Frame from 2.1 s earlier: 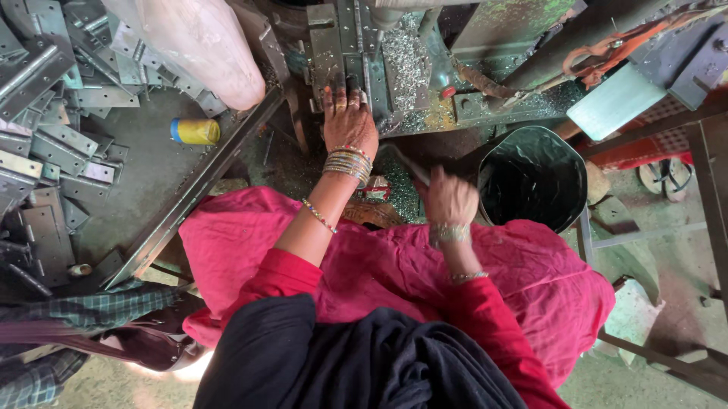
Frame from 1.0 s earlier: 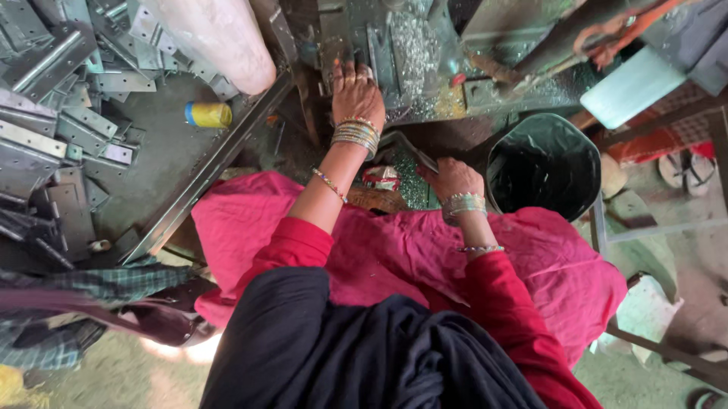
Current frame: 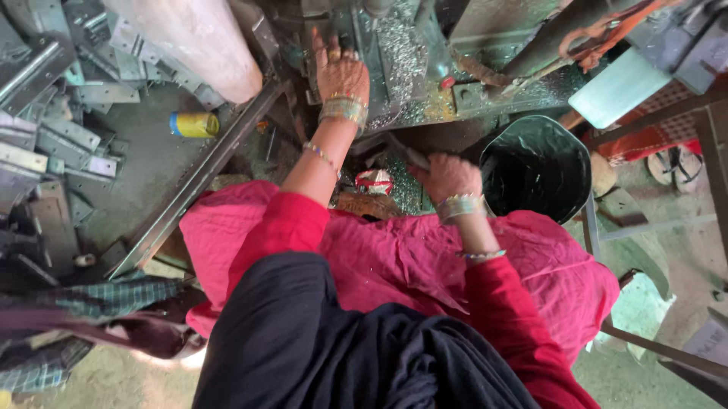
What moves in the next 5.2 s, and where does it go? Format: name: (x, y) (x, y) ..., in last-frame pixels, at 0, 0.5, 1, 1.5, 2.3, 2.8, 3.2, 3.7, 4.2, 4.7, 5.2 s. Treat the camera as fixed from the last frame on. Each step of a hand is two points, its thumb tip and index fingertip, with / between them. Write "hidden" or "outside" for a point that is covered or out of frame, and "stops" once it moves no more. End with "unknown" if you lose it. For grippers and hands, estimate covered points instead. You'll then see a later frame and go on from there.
steel hinge: (357, 40) (359, 8) (370, 101) (361, 95) (366, 80) (356, 67) (364, 45) (363, 12) hidden hidden hidden
left hand: (355, 66)/(351, 62) (352, 52)/(350, 38) (370, 121)/(362, 95) (362, 122)/(356, 117) (370, 106)/(363, 99) (368, 95)/(360, 90) (361, 73)/(358, 69) (359, 34)/(355, 31) (206, 171)/(189, 149) (70, 222)/(40, 213) (73, 214)/(65, 212)
right hand: (410, 169)/(436, 169) (411, 165)/(432, 165) (425, 108)/(437, 114) (430, 111)/(444, 106) (419, 168)/(439, 185) (419, 164)/(438, 183) (420, 167)/(438, 186) (427, 166)/(444, 181) (439, 171)/(440, 170) (442, 173)/(441, 174) (444, 176)/(444, 174)

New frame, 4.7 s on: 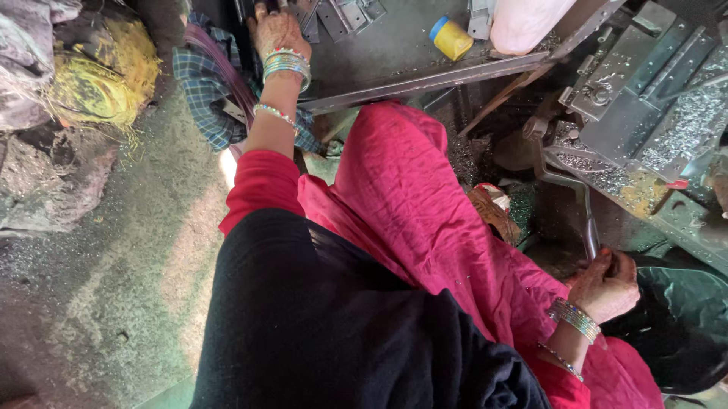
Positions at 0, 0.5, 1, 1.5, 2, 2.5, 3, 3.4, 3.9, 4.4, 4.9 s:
bent metal lever handle: (587, 216) (580, 218) (589, 221) (588, 217) (592, 222) (596, 219) (598, 214) (591, 215) (598, 203) (600, 203) (596, 210)
steel hinge: hidden hidden hidden hidden (349, 29) (624, 125) (621, 127) (623, 124) (637, 105) (640, 99) (653, 93)
folded steel hinge: hidden hidden (356, 50) (346, 53) (393, 70) stops
left hand: (292, 37)/(282, 13) (300, 32)/(296, 27) (351, 59)/(349, 33) (321, 63)/(321, 41) (348, 39)/(353, 23) (607, 127)/(634, 108) (599, 149)/(614, 121) (599, 148)/(612, 123) (609, 132)/(617, 113) (610, 125)/(612, 116) (623, 111)/(630, 100)
right hand: (604, 253)/(601, 253) (601, 257)/(600, 254) (608, 261)/(607, 259) (608, 261)/(606, 259) (602, 250)/(610, 253) (598, 247)/(611, 251) (589, 233)/(611, 245) (588, 224)/(598, 248) (592, 222)/(602, 248) (591, 221)/(610, 244) (579, 230)/(595, 249)

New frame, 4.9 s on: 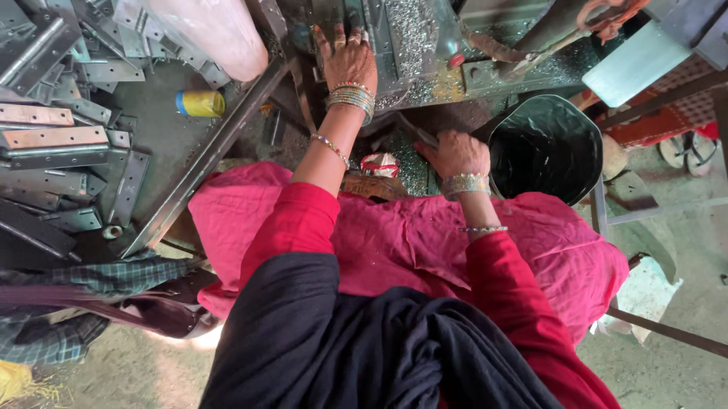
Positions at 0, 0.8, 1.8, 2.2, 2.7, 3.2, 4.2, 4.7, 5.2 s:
bent metal lever handle: (414, 131) (407, 139) (412, 109) (411, 120) (403, 122) (402, 125) stops
steel hinge: (367, 23) (359, 2) (367, 59) (370, 53) (365, 40) (367, 41) (362, 46) (365, 32) (356, 17)
left hand: (362, 51)/(361, 38) (353, 45)/(349, 26) (361, 82)/(360, 65) (368, 84)/(366, 68) (366, 70)/(359, 63) (371, 80)/(362, 83) (362, 79)/(355, 78) (362, 65)/(359, 61) (353, 39)/(348, 40)
right hand: (415, 155)/(440, 156) (412, 156)/(433, 155) (441, 68)/(453, 77) (426, 113)/(448, 121) (421, 129)/(443, 147) (419, 130)/(440, 152) stops

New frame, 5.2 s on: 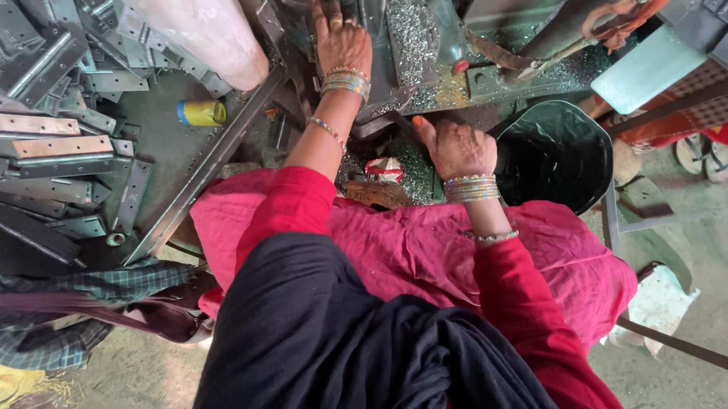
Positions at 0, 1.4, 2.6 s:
bent metal lever handle: (407, 127) (410, 135) (467, 196)
folded steel hinge: (132, 195) (127, 142) (410, 176)
left hand: (359, 34)/(353, 36) (132, 163)/(117, 151) (383, 165)/(394, 157)
right hand: (427, 135)/(449, 152) (429, 152)/(443, 150) (431, 178)/(418, 163)

